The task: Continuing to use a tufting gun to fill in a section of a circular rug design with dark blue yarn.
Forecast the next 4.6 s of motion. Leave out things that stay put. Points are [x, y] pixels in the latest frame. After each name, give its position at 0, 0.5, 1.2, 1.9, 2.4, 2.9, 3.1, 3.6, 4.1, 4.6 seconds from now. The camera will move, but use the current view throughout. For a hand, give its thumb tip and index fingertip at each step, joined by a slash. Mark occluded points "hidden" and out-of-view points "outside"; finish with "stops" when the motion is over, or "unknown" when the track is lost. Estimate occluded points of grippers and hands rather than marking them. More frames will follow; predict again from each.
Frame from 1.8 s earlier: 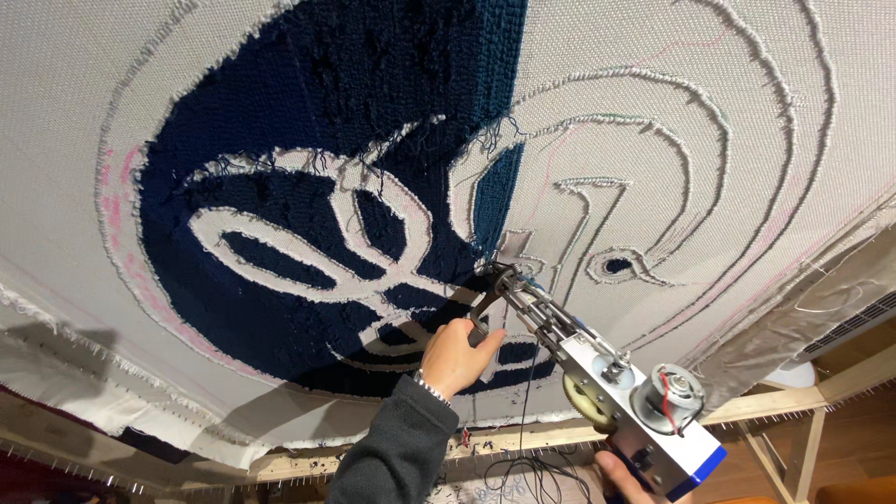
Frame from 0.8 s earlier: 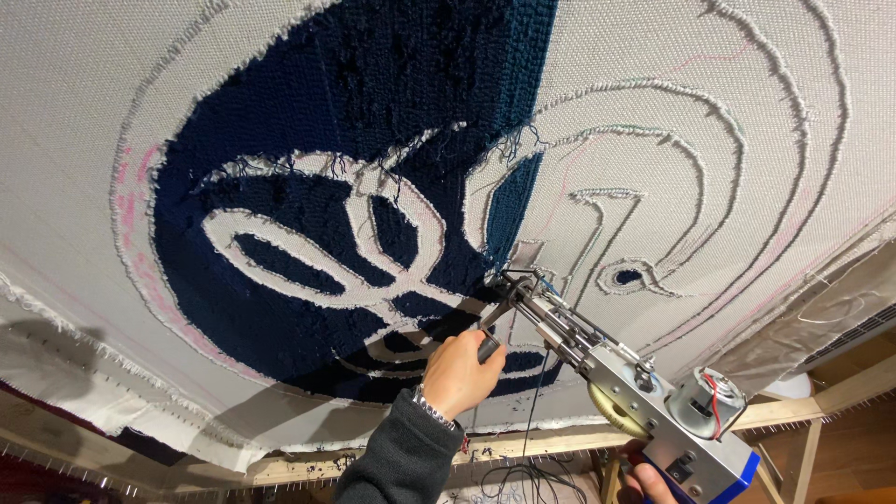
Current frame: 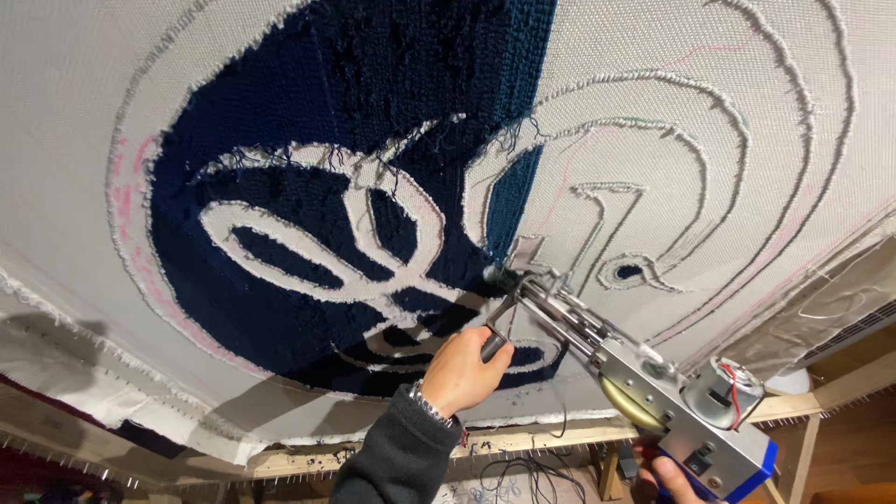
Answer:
silver and blue tufting gun: [652, 392] [651, 383] [661, 376] [670, 362] [678, 352] [689, 345] [693, 345] [703, 336] [712, 323] [720, 315]
left hand: [511, 351]/[485, 374] [508, 343]/[486, 366] [511, 333]/[484, 354] [515, 319]/[490, 343] [516, 309]/[488, 333] [523, 297]/[490, 324] [524, 293]/[490, 321] [528, 283]/[492, 313] [530, 266]/[495, 300] [528, 257]/[492, 290]
right hand: [661, 468]/[647, 453] [657, 464]/[676, 432] [676, 467]/[670, 442] [689, 464]/[658, 427] [691, 455]/[675, 419] [703, 453]/[661, 419] [707, 451]/[663, 416] [718, 445]/[667, 409] [725, 437]/[671, 400] [731, 432]/[682, 393]

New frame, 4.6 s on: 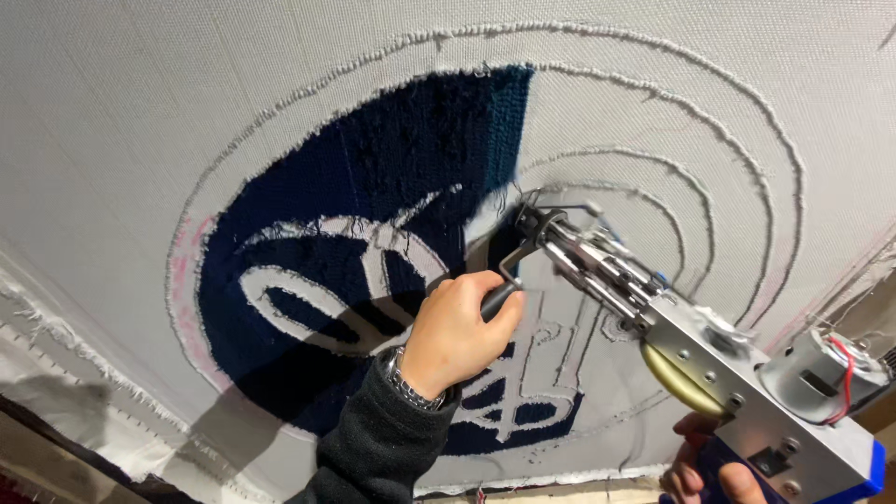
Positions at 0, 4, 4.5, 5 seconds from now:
silver and blue tufting gun: [696, 350] [658, 462] [654, 459] [627, 443]
left hand: [516, 300]/[486, 330] [559, 441]/[539, 450] [554, 438]/[532, 447] [536, 407]/[511, 419]

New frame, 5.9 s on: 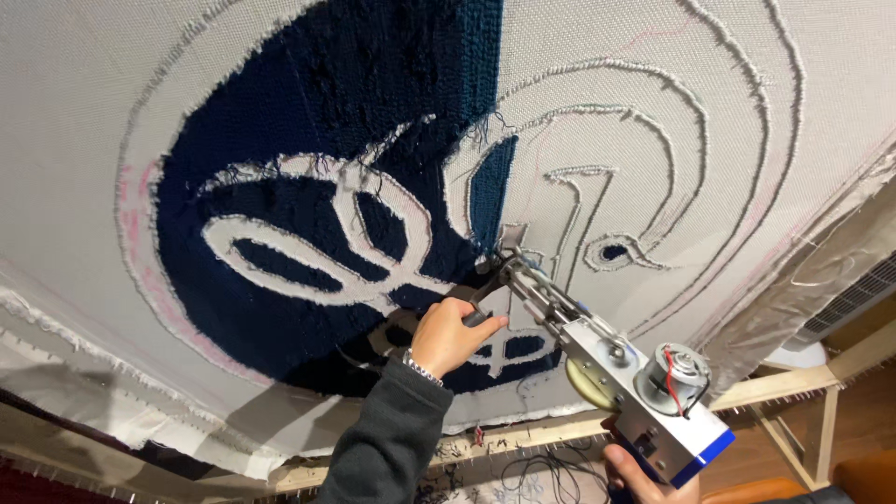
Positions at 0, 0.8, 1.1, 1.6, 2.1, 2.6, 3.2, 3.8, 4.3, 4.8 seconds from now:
silver and blue tufting gun: [609, 361] [613, 343] [618, 338] [629, 332] [634, 326] [640, 317] [650, 309] [658, 301] stops
left hand: [508, 325]/[461, 339] [510, 310]/[461, 328] [514, 306]/[459, 322] [516, 300]/[458, 315] [520, 290]/[455, 305] [521, 278]/[460, 297] [522, 260]/[459, 290] [527, 251]/[466, 289] stops
right hand: [610, 454]/[635, 417] [616, 446]/[627, 431] [624, 441]/[639, 408] [635, 433]/[639, 404] [644, 429]/[640, 404] [650, 418]/[647, 390] [661, 410]/[644, 384] [670, 407]/[658, 375] [671, 399]/[657, 370] [674, 407]/[659, 368]

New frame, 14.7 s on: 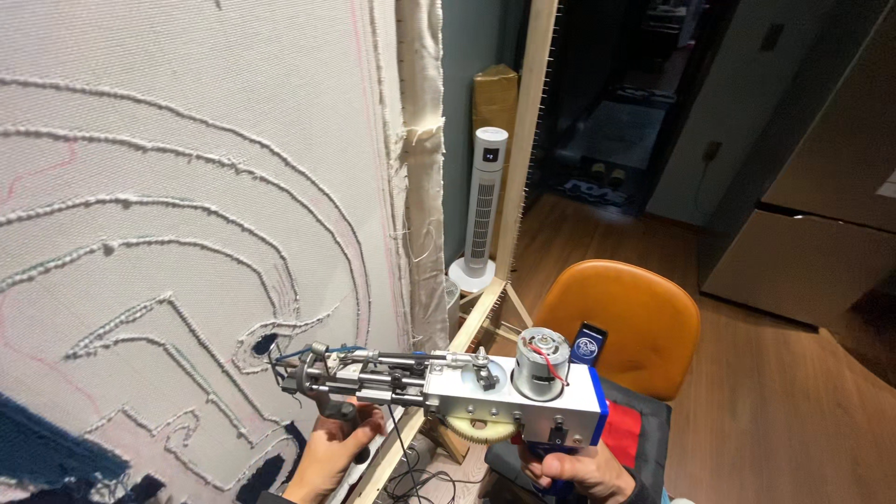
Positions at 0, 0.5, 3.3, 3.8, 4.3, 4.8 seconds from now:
silver and blue tufting gun: [465, 386] [445, 379] [342, 390] [305, 403] [309, 402] [303, 409]
left hand: [377, 427]/[377, 421] [357, 441]/[370, 435] [229, 482]/[217, 484] [190, 476]/outside [187, 484]/outside [179, 491]/outside
right hand: [543, 467]/[525, 462] [526, 441]/[492, 435] [404, 453]/[400, 434] [359, 475]/[387, 401] [369, 466]/[377, 440] [368, 481]/[372, 446]

